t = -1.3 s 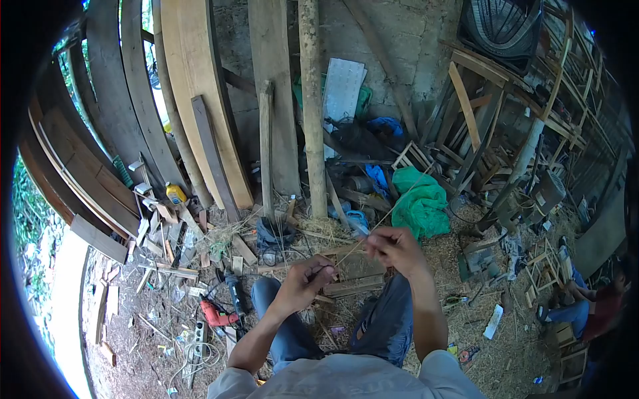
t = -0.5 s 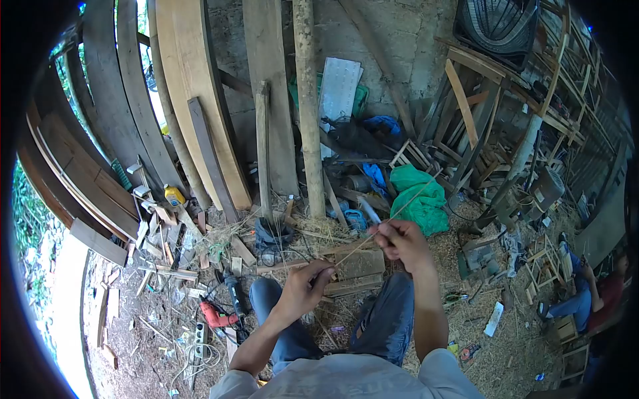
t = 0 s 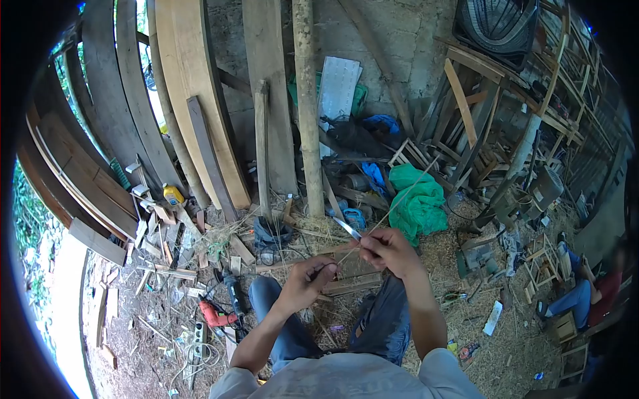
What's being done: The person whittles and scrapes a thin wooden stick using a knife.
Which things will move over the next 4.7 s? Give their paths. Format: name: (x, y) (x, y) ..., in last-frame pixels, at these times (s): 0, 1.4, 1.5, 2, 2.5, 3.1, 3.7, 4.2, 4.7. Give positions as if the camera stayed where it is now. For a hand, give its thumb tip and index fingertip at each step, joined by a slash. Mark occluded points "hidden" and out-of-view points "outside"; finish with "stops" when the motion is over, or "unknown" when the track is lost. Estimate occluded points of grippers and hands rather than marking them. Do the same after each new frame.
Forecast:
small knife with dark handle: (353, 234) (350, 232) (377, 207) (349, 231) (355, 227) (373, 218) (376, 215) (378, 216) (400, 201)
thin wooden stick: (382, 219) (375, 213) (371, 217) (375, 214) (381, 211) (383, 220) (377, 224) (377, 229) (367, 230)
left hand: (333, 267)/(336, 268) (327, 267)/(332, 275) (324, 265)/(328, 273) (325, 264)/(328, 272) (332, 262)/(334, 259) (329, 271)/(334, 264) (327, 262)/(328, 256) (320, 273)/(328, 263) (308, 265)/(315, 257)
right hand: (363, 239)/(353, 243) (359, 235)/(351, 237) (370, 226)/(362, 229) (357, 239)/(346, 241) (363, 232)/(353, 231) (379, 226)/(372, 230) (379, 224)/(368, 226) (383, 223)/(376, 228) (402, 206)/(393, 212)

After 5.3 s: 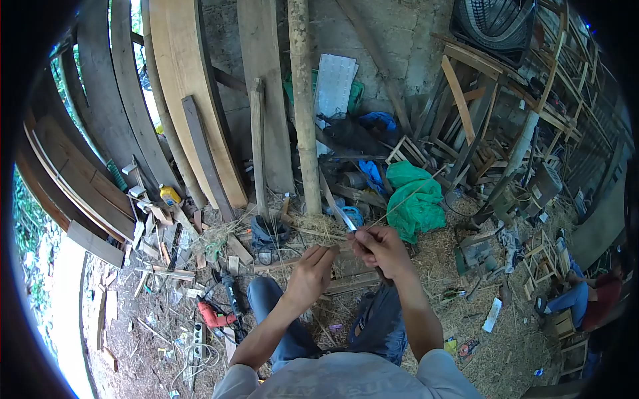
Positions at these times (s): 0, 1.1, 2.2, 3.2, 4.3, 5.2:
small knife with dark handle: (351, 226) (336, 235) (363, 216) (378, 203) (393, 199) (360, 224)
thin wooden stick: (367, 228) (350, 236) (351, 233) (354, 231) (335, 243) (330, 248)
left hand: (327, 261)/(333, 250) (329, 249)/(331, 247) (321, 254)/(322, 253) (302, 257)/(303, 256) (322, 255)/(321, 250) (318, 260)/(324, 251)
right hand: (358, 233)/(350, 237) (345, 237)/(337, 237) (358, 231)/(352, 236) (385, 209)/(379, 215) (381, 210)/(379, 215) (369, 231)/(355, 231)

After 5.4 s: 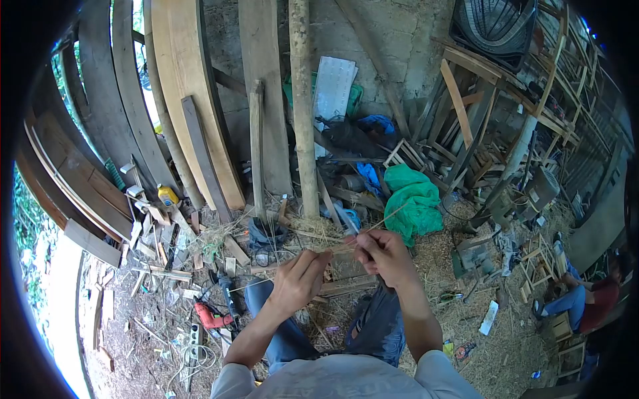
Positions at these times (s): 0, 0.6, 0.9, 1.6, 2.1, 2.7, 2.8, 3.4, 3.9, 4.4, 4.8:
small knife with dark handle: (353, 229) (395, 210) (353, 228) (427, 204) (363, 228) (371, 221) (352, 233) (420, 204) (405, 212) (366, 232) (407, 208)
thin wooden stick: (326, 251) (301, 251) (324, 250) (296, 251) (323, 256) (329, 248) (336, 251) (314, 255) (316, 264) (338, 262) (323, 262)
left hand: (319, 264)/(325, 253) (296, 259)/(300, 253) (317, 265)/(324, 253) (291, 258)/(293, 255) (312, 269)/(319, 259) (323, 253)/(324, 249) (333, 255)/(332, 252) (311, 261)/(308, 259) (321, 268)/(320, 265) (334, 267)/(334, 264) (325, 267)/(325, 265)
right hand: (359, 239)/(345, 243) (398, 219)/(386, 222) (359, 235)/(347, 237) (425, 211)/(414, 211) (369, 235)/(356, 241) (380, 228)/(366, 229) (364, 238)/(349, 240) (423, 215)/(409, 216) (409, 219)/(394, 221) (372, 238)/(359, 245) (411, 212)/(396, 215)

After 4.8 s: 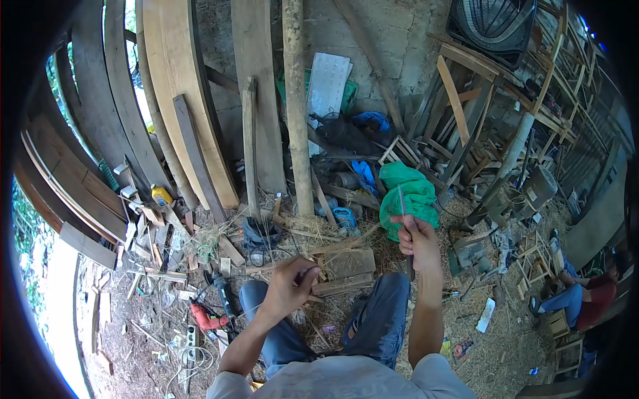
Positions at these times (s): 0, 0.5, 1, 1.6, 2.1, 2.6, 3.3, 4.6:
small knife with dark handle: (403, 209) (370, 228) (408, 212) (358, 245) (394, 221) (385, 221) (345, 256) (342, 270)
thin wooden stick: (318, 267) (325, 267) (313, 277) (334, 275) (310, 269) (321, 271) (319, 283) (329, 286)
left hand: (319, 272)/(319, 270) (323, 271)/(323, 269) (313, 281)/(313, 281) (331, 281)/(332, 277) (310, 272)/(310, 272) (316, 276)/(316, 275) (332, 274)/(332, 271) (332, 286)/(332, 285)
right hand: (407, 215)/(392, 217) (375, 234)/(361, 240) (412, 218)/(398, 221) (365, 250)/(359, 257) (402, 227)/(393, 234) (393, 224)/(377, 218) (355, 260)/(354, 263) (352, 271)/(347, 270)

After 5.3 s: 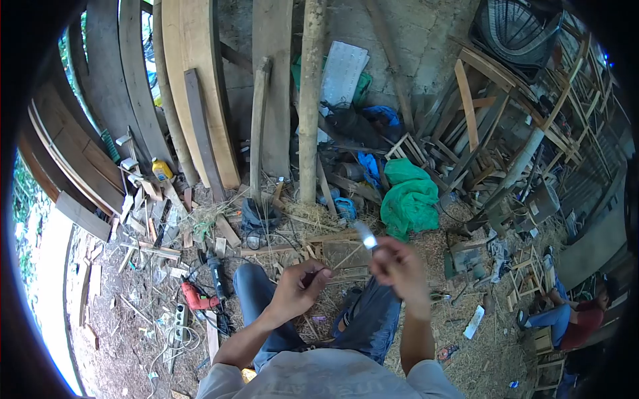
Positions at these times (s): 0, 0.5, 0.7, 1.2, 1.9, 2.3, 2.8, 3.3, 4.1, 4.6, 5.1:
small knife with dark handle: (369, 241) (415, 216) (381, 232) (395, 222) (355, 247) (356, 242) (380, 226) (348, 255) (381, 226) (358, 236) (360, 232)
left hand: (327, 275)/(327, 277) (320, 281)/(321, 284) (320, 274)/(322, 280) (326, 274)/(328, 281) (335, 271)/(338, 280) (334, 271)/(336, 278) (324, 268)/(327, 277) (339, 272)/(341, 281) (331, 271)/(332, 279) (329, 272)/(329, 275) (326, 275)/(328, 272)
right hand: (377, 251)/(371, 249) (418, 223)/(410, 223) (390, 244)/(383, 236) (395, 234)/(385, 235) (364, 249)/(358, 253) (366, 246)/(360, 245) (385, 237)/(377, 236) (356, 258)/(351, 263) (370, 235)/(366, 236) (366, 242)/(352, 243) (369, 238)/(359, 242)

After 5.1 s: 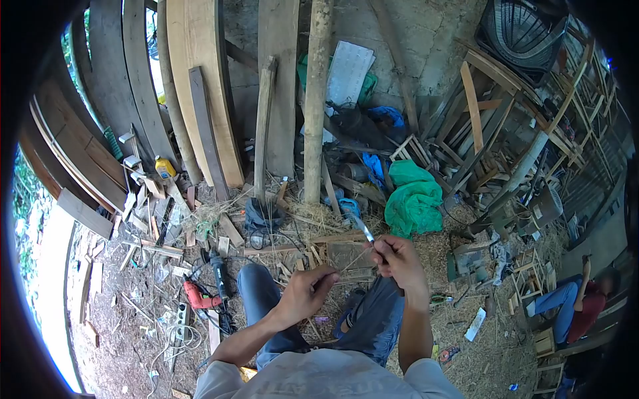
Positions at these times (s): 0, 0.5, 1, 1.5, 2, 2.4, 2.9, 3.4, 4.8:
small knife with dark handle: (368, 235) (363, 243) (350, 250) (355, 248) (367, 241) (425, 212) (387, 223) (371, 239) (337, 206)
thin wooden stick: (335, 274) (330, 272) (336, 269) (339, 269) (338, 274) (319, 269) (318, 256) (347, 244) (364, 156)
left hand: (334, 278)/(336, 275) (330, 273)/(331, 281) (333, 274)/(334, 275) (336, 274)/(338, 276) (334, 277)/(339, 276) (317, 272)/(319, 272) (314, 256)/(319, 251) (344, 251)/(343, 248) (337, 218)/(337, 216)
right hand: (378, 242)/(367, 246) (372, 248)/(359, 246) (359, 255)/(346, 257) (361, 255)/(348, 259) (376, 246)/(365, 249) (427, 217)/(415, 222) (381, 232)/(373, 234) (364, 243)/(356, 247) (345, 209)/(336, 205)

